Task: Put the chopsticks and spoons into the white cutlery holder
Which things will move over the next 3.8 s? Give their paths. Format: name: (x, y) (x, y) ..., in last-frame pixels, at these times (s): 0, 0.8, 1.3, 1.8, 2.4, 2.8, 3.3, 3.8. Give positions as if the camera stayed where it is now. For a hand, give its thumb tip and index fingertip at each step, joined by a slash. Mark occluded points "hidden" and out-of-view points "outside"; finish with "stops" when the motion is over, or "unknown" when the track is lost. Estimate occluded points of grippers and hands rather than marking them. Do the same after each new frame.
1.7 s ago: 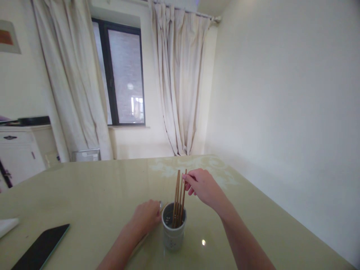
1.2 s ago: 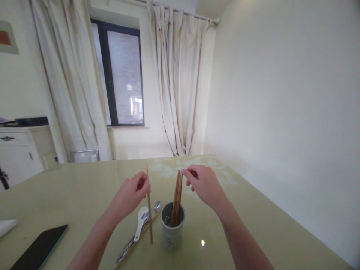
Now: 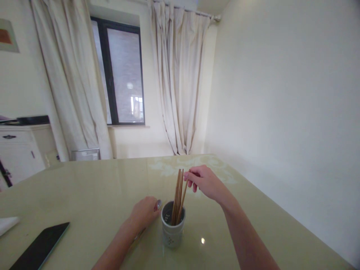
metal spoon with oval bowl: (137, 232) (137, 232) (137, 232) (136, 232) (142, 225) (143, 220) (178, 188) (172, 192)
long metal spoon with round bowl: hidden hidden hidden (146, 222) (146, 222) (146, 222) (146, 222) (159, 209)
wooden chopstick: (152, 226) (172, 209) (185, 189) (182, 197) (182, 196) hidden hidden hidden
left hand: (157, 209)/(156, 211) (176, 187)/(173, 193) (154, 203)/(154, 202) (152, 213)/(154, 209) (148, 204)/(151, 203) (156, 193)/(154, 196) (162, 185)/(162, 188) (156, 209)/(159, 207)
right hand: (184, 173)/(186, 183) (174, 174)/(176, 179) (193, 160)/(196, 170) (184, 172)/(189, 185) (186, 167)/(193, 178) (178, 170)/(185, 183) (186, 164)/(185, 170) (178, 176)/(178, 178)

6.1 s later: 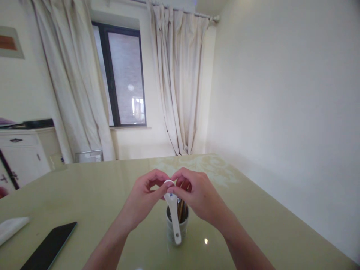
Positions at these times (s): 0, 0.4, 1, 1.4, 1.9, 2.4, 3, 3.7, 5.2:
white perforated cutlery holder: (177, 224) (177, 224) (177, 224) (179, 222) (209, 192) (214, 191) (214, 193) (214, 193) (209, 193)
white ceramic soup spoon: (173, 208) (177, 196) (182, 215) (184, 213) (206, 184) (211, 183) (211, 184) (211, 184) (206, 184)
metal spoon with oval bowl: (176, 202) (176, 202) (176, 202) (176, 200) (202, 176) (207, 175) (206, 175) (206, 175) (202, 175)
long metal spoon with round bowl: hidden hidden (184, 198) (185, 196) (207, 173) (217, 173) (217, 174) (217, 174) (212, 175)
bunch of wooden chopsticks: (182, 206) (182, 206) (182, 206) (183, 193) (205, 169) (212, 169) (210, 168) (210, 168) (206, 168)
left hand: (173, 183)/(169, 186) (171, 180)/(171, 176) (175, 214)/(166, 186) (181, 237)/(175, 209) (174, 226)/(172, 211) (170, 217)/(170, 219) (167, 229)/(170, 236) (166, 230)/(169, 237) (173, 229)/(168, 242)
right hand: (168, 190)/(170, 186) (181, 186)/(180, 186) (188, 197)/(194, 204) (170, 227)/(186, 194) (203, 192)/(211, 180) (203, 189)/(218, 177) (169, 231)/(166, 227) (169, 230)/(165, 228) (203, 189)/(212, 178)

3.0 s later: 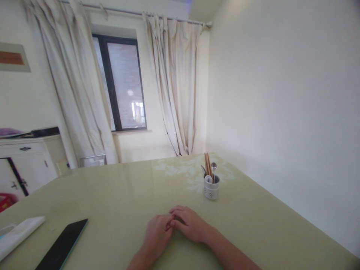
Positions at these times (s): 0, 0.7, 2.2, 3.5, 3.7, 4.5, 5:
white perforated cutlery holder: (211, 188) (211, 188) (207, 188) (172, 221) (169, 225) stops
white ceramic soup spoon: (208, 180) (208, 180) (205, 180) (167, 211) (164, 214) (165, 216) (167, 213)
metal spoon with oval bowl: (204, 172) (204, 172) (201, 172) (165, 197) (162, 198) stops
long metal spoon with round bowl: (214, 171) (214, 171) (210, 171) (178, 199) (176, 201) (173, 200) (173, 199)
bunch of wooden chopsticks: (208, 165) (208, 165) (204, 166) (173, 190) (170, 195) (167, 193) (158, 184)
left hand: (169, 223)/(173, 229) (168, 224)/(172, 230) (175, 223)/(171, 234) (156, 188)/(161, 187) (164, 173)/(169, 173) (177, 184)/(176, 185) (161, 166)/(164, 170)
right hand: (171, 223)/(168, 221) (171, 222)/(167, 222) (202, 185)/(210, 175) (166, 228)/(172, 199) (163, 234)/(169, 201) (168, 233)/(169, 203) (168, 233)/(170, 200)

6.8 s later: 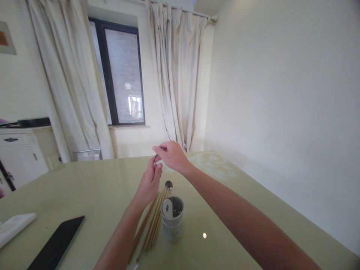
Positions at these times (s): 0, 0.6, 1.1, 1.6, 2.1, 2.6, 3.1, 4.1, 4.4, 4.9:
white perforated cutlery holder: (173, 221) (173, 221) (173, 221) (173, 221) (173, 221) (173, 221) (168, 208) (163, 203) (177, 208) (190, 218)
white ceramic soup spoon: (168, 208) (168, 208) (168, 208) (168, 209) (167, 187) (142, 201) (144, 202) (147, 198) (153, 198) (170, 208)
metal spoon with oval bowl: (155, 169) (138, 205) (139, 212) (144, 215) (146, 212) (146, 212) (149, 208) hidden hidden hidden
long metal spoon with round bowl: (169, 194) (165, 187) (147, 218) (149, 219) (149, 219) (149, 219) (151, 209) hidden hidden hidden
bunch of wooden chopsticks: (151, 225) (151, 225) (151, 225) (151, 225) (151, 225) (151, 225) (147, 226) (151, 214) (157, 211) (169, 224)
left hand: (159, 163)/(159, 156) (145, 197)/(145, 196) (149, 200)/(144, 197) (152, 199)/(150, 198) (146, 185)/(152, 182) (145, 194)/(145, 199) (138, 202)/(139, 198) (152, 214)/(156, 199) (154, 215)/(160, 199) (167, 224)/(175, 213)
right hand: (155, 148)/(156, 153) (164, 162)/(164, 166) (154, 194)/(154, 197) (170, 205)/(164, 199) (165, 172)/(164, 173) (157, 179)/(157, 176) (162, 221)/(164, 186) (157, 221)/(164, 192) (175, 226)/(173, 198) (190, 239)/(183, 204)

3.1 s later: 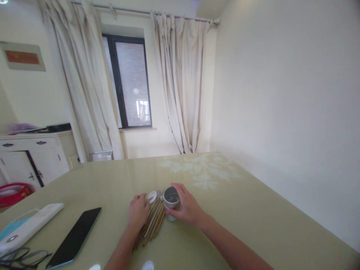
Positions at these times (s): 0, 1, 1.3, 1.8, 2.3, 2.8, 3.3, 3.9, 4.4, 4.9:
white perforated cutlery holder: (172, 204) (168, 200) (181, 205) (194, 214) (192, 221) (190, 217) stops
white ceramic soup spoon: (151, 198) (153, 194) (158, 194) (173, 202) (174, 203) (172, 197) stops
long metal spoon with round bowl: (157, 205) hidden hidden hidden hidden hidden (167, 215) stops
bunch of wooden chopsticks: (154, 220) (157, 209) (163, 206) (174, 219) (178, 217) (167, 216) stops
wooden chopstick: hidden hidden hidden hidden hidden (177, 190) (196, 169) (188, 198) stops
wooden chopstick: hidden hidden hidden hidden hidden hidden hidden hidden (182, 180) (192, 193)
left hand: (146, 199)/(147, 196) (158, 210)/(162, 197) (160, 211)/(166, 197) (172, 219)/(179, 210) (176, 216)/(177, 215) (171, 197)/(171, 203) (177, 179)/(177, 187) (181, 211)/(179, 214) (183, 176)/(181, 181) (177, 208)/(173, 210)
right hand: (167, 216)/(169, 184) (163, 216)/(169, 190) (179, 221)/(178, 195) (192, 233)/(186, 201) (191, 245)/(182, 206) (201, 213)/(189, 194) (189, 160)/(190, 169) (178, 183)/(182, 185) (188, 158)/(186, 164) (188, 179)/(190, 181)

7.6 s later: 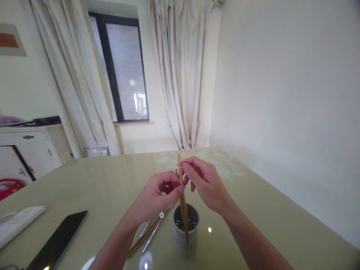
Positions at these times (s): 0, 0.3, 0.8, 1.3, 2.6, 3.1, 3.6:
white perforated cutlery holder: (186, 230) (186, 230) (186, 230) (186, 230) (184, 222) (183, 225) (183, 225)
wooden chopstick: (183, 197) (186, 192) (185, 183) (210, 201) (205, 219) (203, 185) (190, 177)
left hand: (186, 188)/(181, 193) (182, 181)/(179, 191) (177, 198)/(176, 207) (172, 207)/(182, 196) (178, 187)/(193, 174) (182, 175)/(175, 161) (181, 175)/(176, 164)
right hand: (182, 166)/(179, 169) (184, 166)/(185, 168) (186, 162)/(188, 166) (189, 180)/(189, 184) (179, 232)/(186, 206) (190, 188)/(190, 178) (183, 155)/(178, 167)

